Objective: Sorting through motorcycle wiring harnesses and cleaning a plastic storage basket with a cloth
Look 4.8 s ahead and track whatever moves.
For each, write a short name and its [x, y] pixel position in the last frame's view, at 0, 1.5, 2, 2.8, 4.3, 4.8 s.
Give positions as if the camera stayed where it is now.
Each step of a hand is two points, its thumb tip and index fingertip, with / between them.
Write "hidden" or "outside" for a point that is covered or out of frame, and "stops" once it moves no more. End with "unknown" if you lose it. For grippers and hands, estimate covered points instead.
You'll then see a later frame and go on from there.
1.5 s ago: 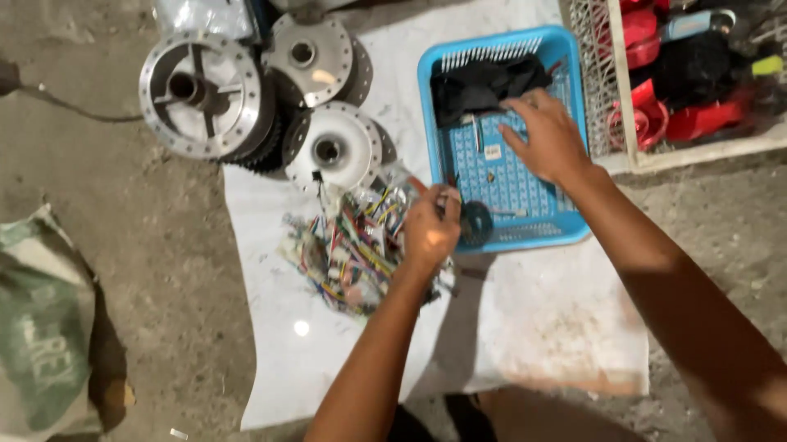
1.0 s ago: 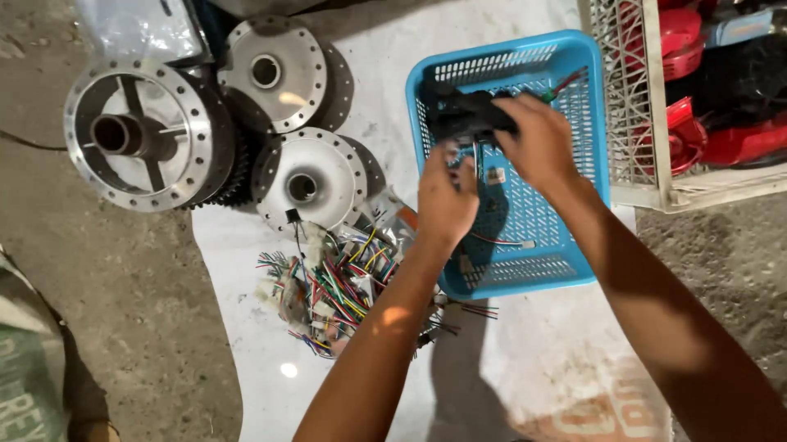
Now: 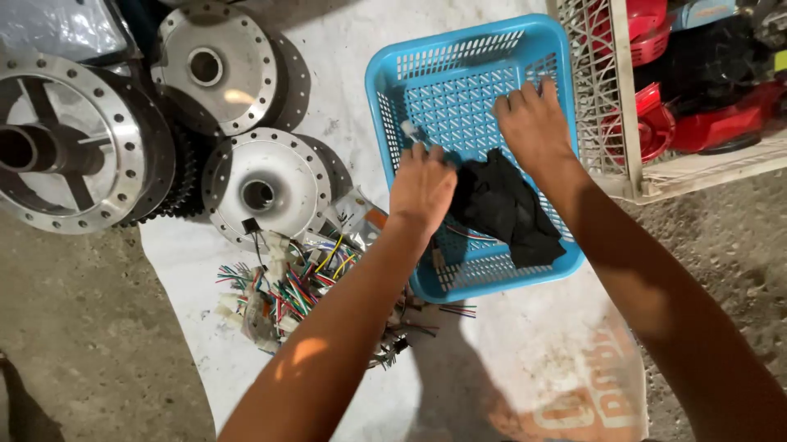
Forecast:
blue plastic basket: [475, 160] [475, 160] [475, 160] [475, 160] [454, 165] outside
black cloth: [504, 206] [504, 206] [504, 206] [504, 206] [594, 218] hidden
bundle of colourful wiring harnesses: [307, 292] [307, 292] [316, 332] [283, 385] hidden hidden
connector with red and white wires: [467, 235] [446, 241] [351, 293] hidden hidden hidden
left hand: [442, 173]/[438, 175] [316, 289]/[301, 283] [266, 351]/[262, 329] [310, 341]/[271, 312] [467, 327]/[467, 310] unknown
right hand: [509, 110]/[509, 106] [467, 244]/[463, 243] [333, 313]/[346, 289] [280, 378]/[282, 323] [604, 214]/[612, 163] unknown

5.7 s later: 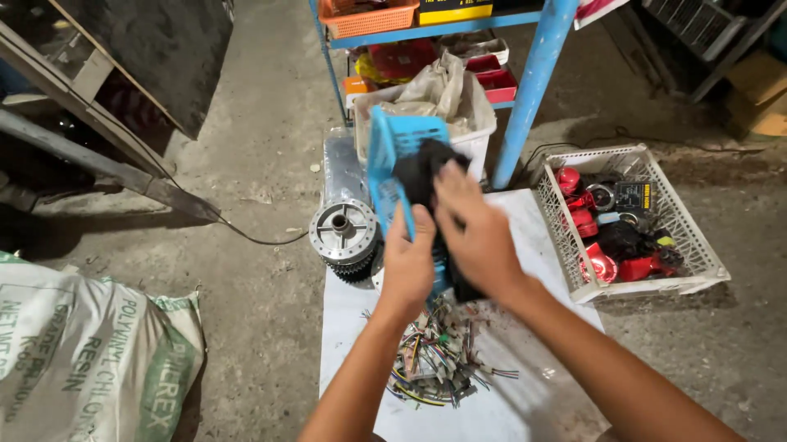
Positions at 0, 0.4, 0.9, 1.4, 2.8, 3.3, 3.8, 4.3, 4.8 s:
blue plastic basket: [409, 184] [418, 211] [445, 230] [417, 200] [437, 204] [426, 198] [430, 194] [453, 207] [456, 217]
black cloth: [430, 178] [444, 228] [466, 192] [444, 249] [530, 189] [483, 204] [511, 184] [586, 141] [571, 179]
left hand: [417, 205]/[423, 183] [429, 217]/[433, 206] [441, 217]/[451, 204] [402, 203]/[413, 202] [412, 226]/[416, 214] [386, 201]/[416, 230] [397, 224]/[412, 226] [414, 258]/[426, 240] [433, 284]/[426, 260]
right hand: [440, 206]/[434, 176] [456, 247]/[445, 191] [456, 188]/[462, 141] [440, 270]/[448, 233] [496, 219]/[514, 183] [478, 222]/[483, 179] [517, 194]/[519, 160] [585, 148]/[582, 142] [577, 162]/[574, 157]

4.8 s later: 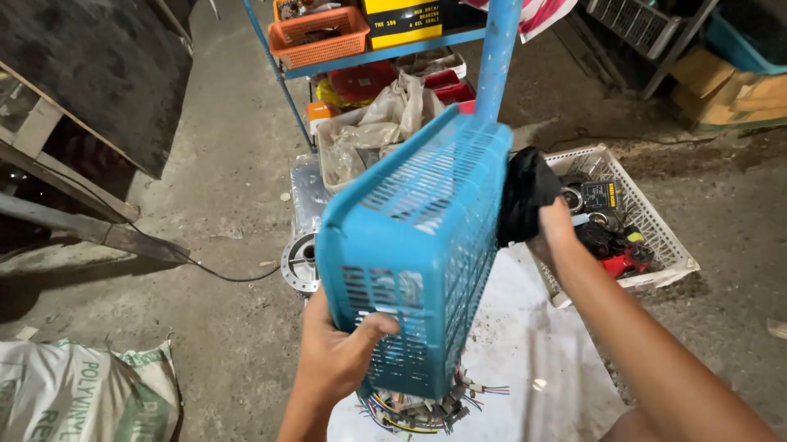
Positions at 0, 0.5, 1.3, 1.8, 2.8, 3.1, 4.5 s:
blue plastic basket: [416, 246] [392, 265] [380, 238] [415, 249] [414, 239] [388, 208] [402, 273]
black cloth: [526, 194] [529, 199] [417, 255] [506, 195] [477, 165] [407, 274] [505, 213]
left hand: [392, 323]/[382, 299] [304, 279]/[322, 243] [291, 256]/[329, 292] [337, 271]/[349, 325] [396, 301]/[363, 333] [353, 281]/[332, 303] [402, 304]/[375, 315]
right hand: [529, 177]/[526, 173] [526, 192]/[526, 182] [418, 289]/[426, 251] [503, 182]/[501, 184] [470, 193]/[468, 178] [392, 331]/[378, 272] [494, 199]/[491, 182]

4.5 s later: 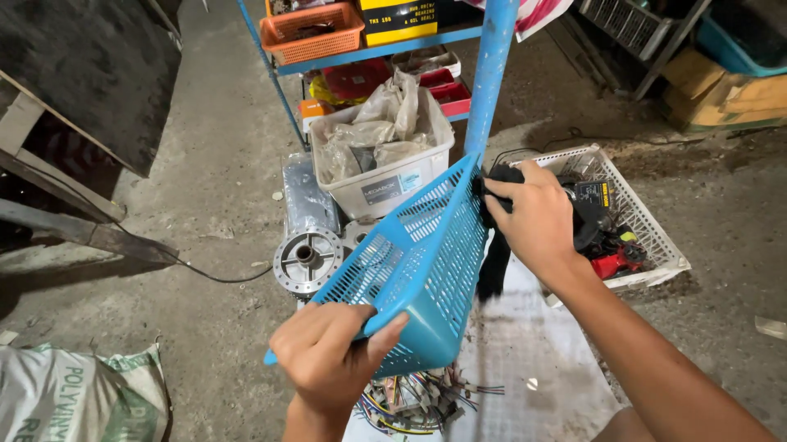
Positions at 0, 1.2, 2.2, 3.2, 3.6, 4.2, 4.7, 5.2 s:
blue plastic basket: [400, 276] [397, 263] [374, 307] [403, 311] [352, 284] [424, 311] [391, 285] [387, 284]
black cloth: [502, 215] [435, 275] [432, 270] [442, 271] [432, 314] [460, 292] [453, 273] [451, 275]
left hand: [399, 308]/[372, 320] [373, 288]/[348, 317] [377, 272]/[370, 296] [360, 266]/[378, 236] [288, 260]/[317, 250] [385, 274]/[404, 255] [352, 264]/[369, 230] [348, 261]/[360, 227]
right hand: [491, 201]/[488, 184] [398, 308]/[392, 287] [415, 291]/[408, 273] [387, 299]/[385, 283] [371, 366]/[374, 365] [406, 273]/[398, 253] [397, 302]/[389, 288] [387, 310]/[398, 312]

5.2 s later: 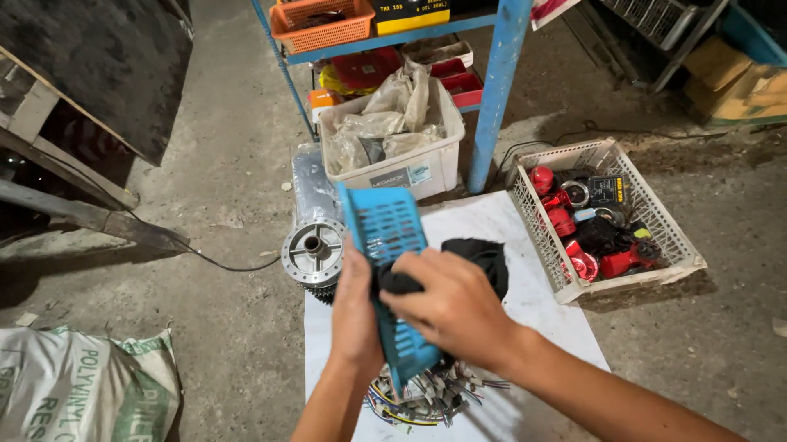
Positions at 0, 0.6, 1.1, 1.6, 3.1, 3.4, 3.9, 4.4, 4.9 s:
blue plastic basket: [391, 276] [375, 268] [312, 265] [337, 254] [448, 311] [446, 239] [444, 321] [421, 330] [394, 197]
black cloth: [455, 268] [444, 279] [435, 300] [437, 284] [510, 220] [512, 189] [474, 217] [428, 259] [413, 271]
left hand: [353, 252]/[365, 220] [346, 248]/[356, 219] [256, 255]/[262, 227] [259, 267]/[258, 253] [433, 282]/[446, 282] [450, 315]/[437, 319] [460, 327]/[447, 231] [385, 273]/[404, 290] [385, 312]/[386, 236]
right hand: [391, 301]/[401, 303] [385, 314]/[382, 306] [375, 345]/[377, 344] [377, 322]/[374, 317] [503, 178]/[498, 171] [523, 171]/[513, 165] [488, 208]/[470, 220] [426, 273]/[413, 260] [416, 306]/[393, 238]

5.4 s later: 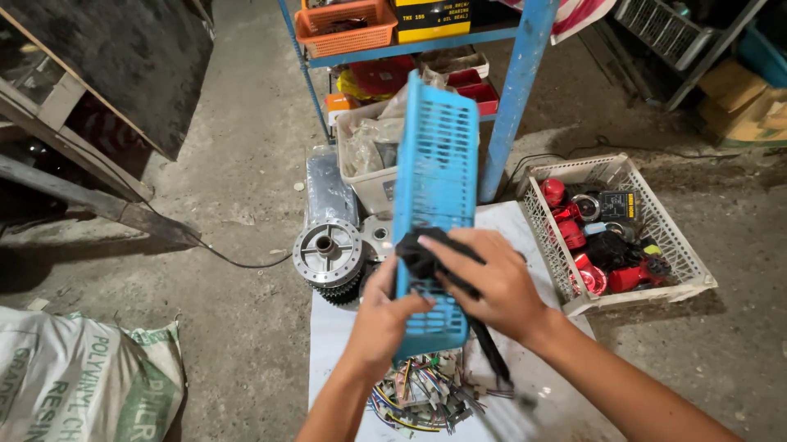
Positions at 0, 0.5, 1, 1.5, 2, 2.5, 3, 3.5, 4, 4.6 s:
blue plastic basket: [435, 209] [434, 224] [453, 225] [479, 269] [381, 197] [405, 207] [450, 228] [451, 256] [364, 221] [467, 265]
black cloth: [440, 260] [447, 230] [468, 249] [565, 199] [394, 273] [407, 291] [498, 239] [509, 225] [400, 293] [523, 246]
left hand: [426, 307]/[423, 247] [449, 321]/[439, 246] [454, 332]/[459, 261] [497, 343]/[499, 278] [381, 266]/[395, 260] [398, 269]/[402, 258] [457, 301]/[451, 247] [472, 303]/[462, 255] [358, 254]/[367, 226] [448, 300]/[454, 263]
right hand: [444, 278]/[427, 241] [452, 260]/[466, 180] [459, 257]/[445, 211] [582, 172]/[591, 132] [415, 316]/[402, 263] [423, 349]/[414, 278] [493, 245]/[504, 184] [486, 243]/[494, 187] [407, 347]/[394, 307] [513, 220]/[530, 182]

